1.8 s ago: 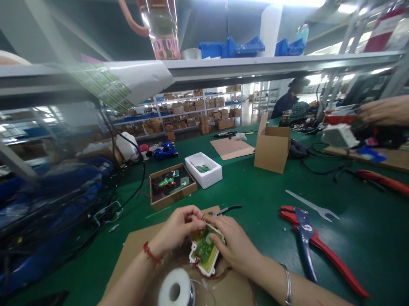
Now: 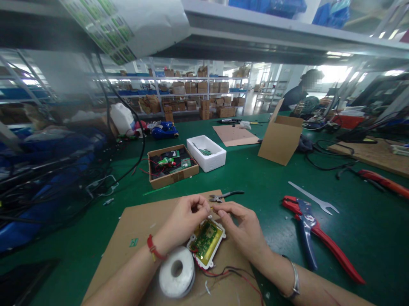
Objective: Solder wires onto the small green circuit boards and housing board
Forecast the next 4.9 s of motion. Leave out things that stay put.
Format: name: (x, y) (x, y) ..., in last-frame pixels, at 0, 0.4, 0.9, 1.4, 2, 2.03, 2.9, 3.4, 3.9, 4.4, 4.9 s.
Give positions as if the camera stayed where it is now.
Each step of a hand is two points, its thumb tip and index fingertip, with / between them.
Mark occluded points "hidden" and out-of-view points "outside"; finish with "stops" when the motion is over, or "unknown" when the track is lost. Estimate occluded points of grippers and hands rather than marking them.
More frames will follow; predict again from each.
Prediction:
red and blue wire stripper: (309, 224) (309, 224) (310, 223) (294, 232) (247, 242) (247, 242) (247, 236) (245, 235) (250, 236) (296, 221) (305, 223)
left hand: (213, 207)/(208, 216) (214, 208)/(208, 215) (212, 207)/(208, 214) (212, 210)/(208, 216) (216, 213)/(215, 221) (216, 213)/(215, 221) (214, 214)/(212, 222) (214, 213)/(213, 223) (213, 211)/(212, 221) (213, 210)/(210, 216) (210, 209)/(208, 212)
right hand: (219, 212)/(213, 210) (239, 197)/(234, 187) (324, 244)/(325, 240) (303, 243)/(285, 237) (261, 237)/(236, 253) (261, 238)/(236, 254) (254, 240)/(230, 245) (253, 240)/(229, 249) (258, 247)/(235, 251) (299, 228)/(279, 226) (313, 226)/(312, 221)

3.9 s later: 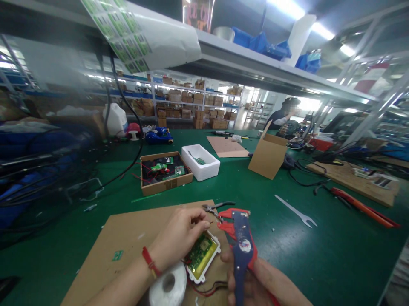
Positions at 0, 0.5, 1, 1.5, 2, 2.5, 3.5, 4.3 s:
red and blue wire stripper: (244, 247) (284, 233) (290, 235) (295, 239) stops
white housing with green circuit board and wires: (202, 255) (201, 253) (200, 254) (198, 253) (232, 289) (232, 304) outside hidden
white solder wire spool: (168, 286) (168, 286) (168, 286) (168, 286) (169, 287) (161, 272) stops
left hand: (208, 221)/(207, 231) (208, 220)/(204, 226) (205, 219)/(203, 222) (190, 209)/(190, 212) (173, 287)/(187, 261) outside/(191, 299) outside outside
right hand: (252, 257)/(228, 262) (286, 239)/(268, 237) (297, 238)/(295, 233) (191, 217)/(190, 224) (216, 255)/(217, 263) (221, 265)/(219, 275) (213, 301)/outside (237, 275)/(245, 290)

